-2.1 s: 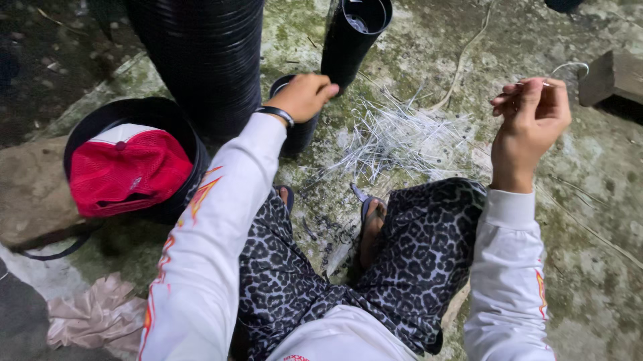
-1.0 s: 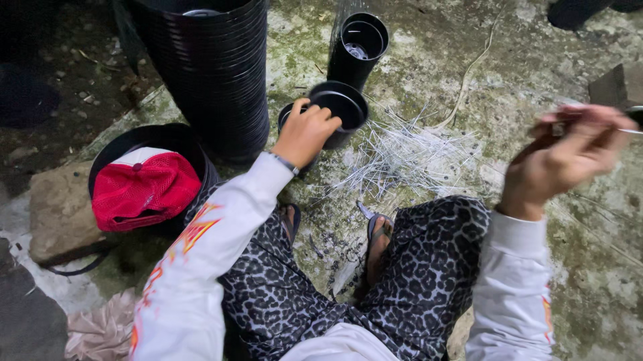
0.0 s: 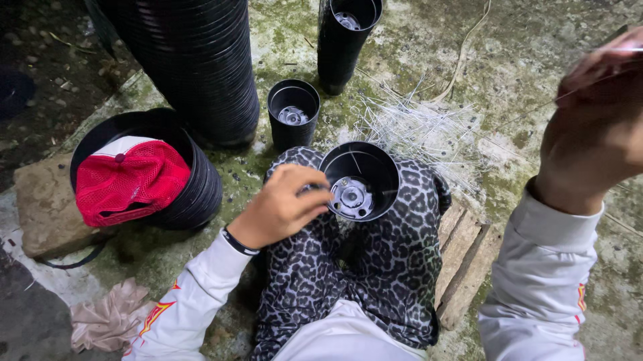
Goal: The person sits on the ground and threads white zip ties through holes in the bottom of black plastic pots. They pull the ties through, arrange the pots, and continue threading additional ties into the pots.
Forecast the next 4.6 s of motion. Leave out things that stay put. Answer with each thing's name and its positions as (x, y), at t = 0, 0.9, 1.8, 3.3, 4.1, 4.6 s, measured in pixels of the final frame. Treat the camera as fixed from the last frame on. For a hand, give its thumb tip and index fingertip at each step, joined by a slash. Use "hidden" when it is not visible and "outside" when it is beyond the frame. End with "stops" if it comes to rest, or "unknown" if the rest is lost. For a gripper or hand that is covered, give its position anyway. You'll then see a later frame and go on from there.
small black plastic pot: (359, 183) (348, 183) (348, 184) (335, 190) (350, 190) (351, 191)
thin white wire hanger: (598, 65) (364, 161) (360, 160) (332, 134) (354, 171) (355, 171)
left hand: (321, 204)/(327, 193) (305, 167)/(310, 163) (306, 162)/(311, 160) (303, 160)/(304, 156) (318, 168)/(318, 164) (319, 169)/(319, 165)
right hand: (614, 80)/(588, 82) (400, 196)/(393, 169) (411, 168)/(411, 162) (378, 190)/(380, 180) (373, 186)/(390, 166) (379, 174)/(389, 172)

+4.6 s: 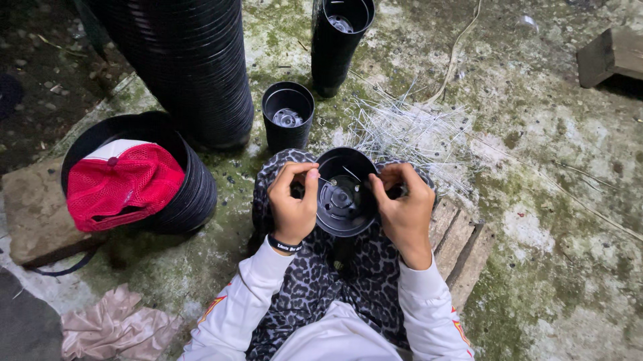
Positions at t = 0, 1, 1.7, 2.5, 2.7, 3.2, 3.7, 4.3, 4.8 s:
small black plastic pot: (346, 192) (349, 175) (354, 190) (352, 188) (355, 183) (352, 185) (350, 185) (351, 184) (347, 181)
thin white wire hanger: (350, 171) (318, 168) (362, 77) (375, 81) (372, 91) (330, 94) (303, 116) (302, 93) (311, 109)
left hand: (313, 170)/(314, 166) (304, 167)/(303, 162) (338, 179)/(336, 170) (338, 184)/(337, 173) (338, 192)/(336, 181) (332, 205)/(326, 188) (329, 210)/(327, 201) (338, 210)/(329, 199) (352, 212)/(340, 208)
right hand: (373, 175)/(383, 172) (342, 212)/(338, 190) (378, 200)/(379, 187) (369, 203)/(369, 190) (368, 208)/(365, 195) (364, 218)/(360, 206) (362, 222)/(354, 206) (367, 218)/(359, 204) (360, 206)/(356, 198)

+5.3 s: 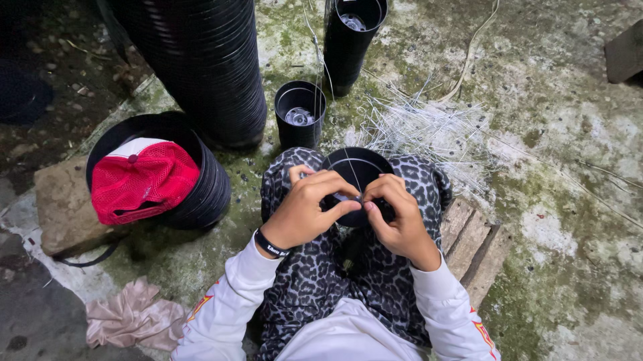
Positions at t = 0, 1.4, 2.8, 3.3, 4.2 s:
small black plastic pot: (357, 183) (358, 184) (358, 150) (360, 147) (363, 199)
thin white wire hanger: (323, 90) (365, 93) (390, 125) (475, 178) (410, 95)
left hand: (358, 210)/(353, 201) (357, 197)/(351, 194) (365, 192)/(370, 185) (384, 198)/(380, 198) (361, 199)/(355, 199)
right hand: (366, 204)/(369, 201) (362, 223)/(364, 215) (385, 174)/(384, 174) (391, 171)/(398, 145) (394, 167)/(393, 155)

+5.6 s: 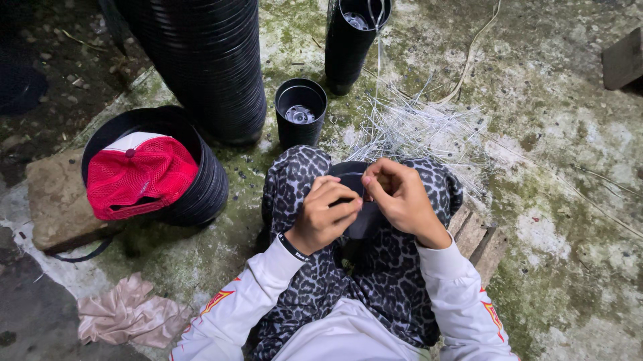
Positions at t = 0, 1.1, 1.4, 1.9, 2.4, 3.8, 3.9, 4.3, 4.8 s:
small black plastic pot: (357, 199) (364, 198) (363, 197) (375, 183) (373, 181) (394, 186) (402, 189) (405, 190) (385, 197)
thin white wire hanger: (378, 85) (376, 90) (372, 97) (377, 136) (354, 90) hidden hidden (357, 121) (347, 136)
left hand: (358, 211)/(358, 204) (357, 211)/(357, 205) (361, 212)/(357, 208) (353, 205)/(352, 194) (343, 204)/(348, 195) (334, 205)/(324, 186) (323, 197)/(310, 173) (356, 82)/(367, 65) (340, 47)/(320, 78)
right hand: (364, 179)/(367, 183) (374, 219)/(375, 205) (366, 227)/(373, 215) (362, 220)/(365, 214) (358, 229)/(353, 216) (358, 229)/(357, 207) (358, 231)/(355, 210) (343, 220)/(349, 211) (321, 231)/(335, 225)

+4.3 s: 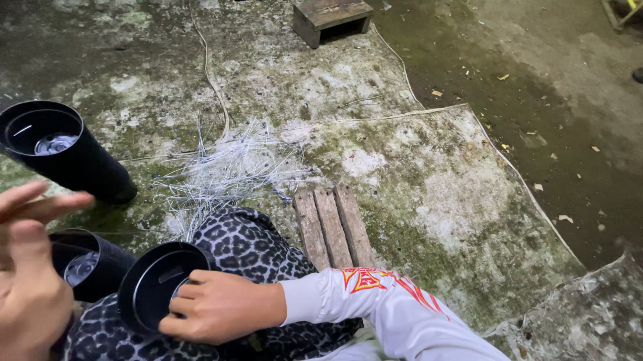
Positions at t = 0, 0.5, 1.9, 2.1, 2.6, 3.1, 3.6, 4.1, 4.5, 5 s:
small black plastic pot: (166, 289) (169, 301) (86, 239) (70, 183) outside outside (30, 146) (175, 168) (106, 150) (21, 132)
thin white wire hanger: (90, 256) (105, 270) (108, 203) (78, 167) (25, 104) hidden hidden hidden hidden hidden
stack of small black pots with wires: (66, 152) (66, 152) (66, 152) (66, 152) (66, 152) (66, 152) (66, 152) (164, 180) (125, 164) (70, 152)
left hand: (36, 236)/(36, 211) outside outside (74, 222)/(68, 207) (140, 246)/(132, 233) (127, 253)/(117, 237) (133, 263)/(122, 247) (111, 245)/(84, 228) (135, 236)/(118, 219) (122, 237)/(102, 221)
right hand: (182, 333)/(180, 321) outside/(186, 340) (200, 234)/(166, 232) (170, 176)/(155, 173) (64, 146)/(68, 143) (69, 155)/(68, 144) (211, 252)/(185, 247) (220, 155)/(212, 158) (154, 142)/(145, 144) (58, 115)/(75, 100)

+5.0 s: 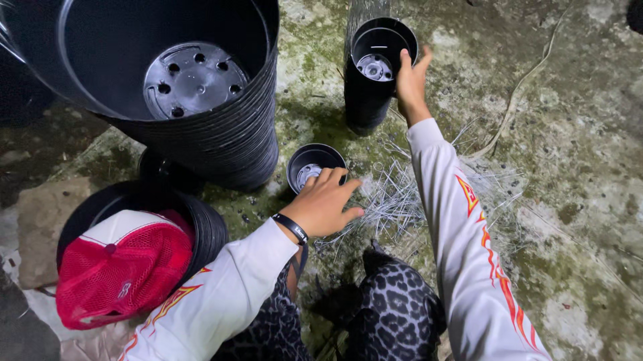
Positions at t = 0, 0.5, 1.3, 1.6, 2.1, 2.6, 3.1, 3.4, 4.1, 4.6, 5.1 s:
small black plastic pot: (383, 55) (382, 66) (404, 58) (416, 51) (456, 42) (542, 39) (509, 52) (469, 60) (432, 83) stops
stack of small black pots with wires: (376, 76) (377, 81) (391, 76) (400, 70) (436, 53) (491, 53) (488, 63) (461, 68) (427, 91) stops
left hand: (361, 213)/(359, 180) (370, 207)/(369, 176) (372, 191)/(366, 163) (372, 176)/(367, 149) (374, 171)/(369, 142) (374, 174)/(367, 148) (381, 205)/(379, 165) (361, 230)/(362, 190) (353, 230)/(356, 184) (356, 250)/(361, 200) (351, 256)/(357, 213)
right hand: (406, 46)/(425, 40) (363, 109)/(405, 71) (372, 100)/(421, 76) (380, 97)/(432, 72) (403, 90)/(469, 63) (459, 90)/(541, 65) (456, 95)/(516, 85) (430, 102)/(476, 94) (424, 124)/(461, 105) (396, 198)/(416, 184) (393, 209)/(391, 216)

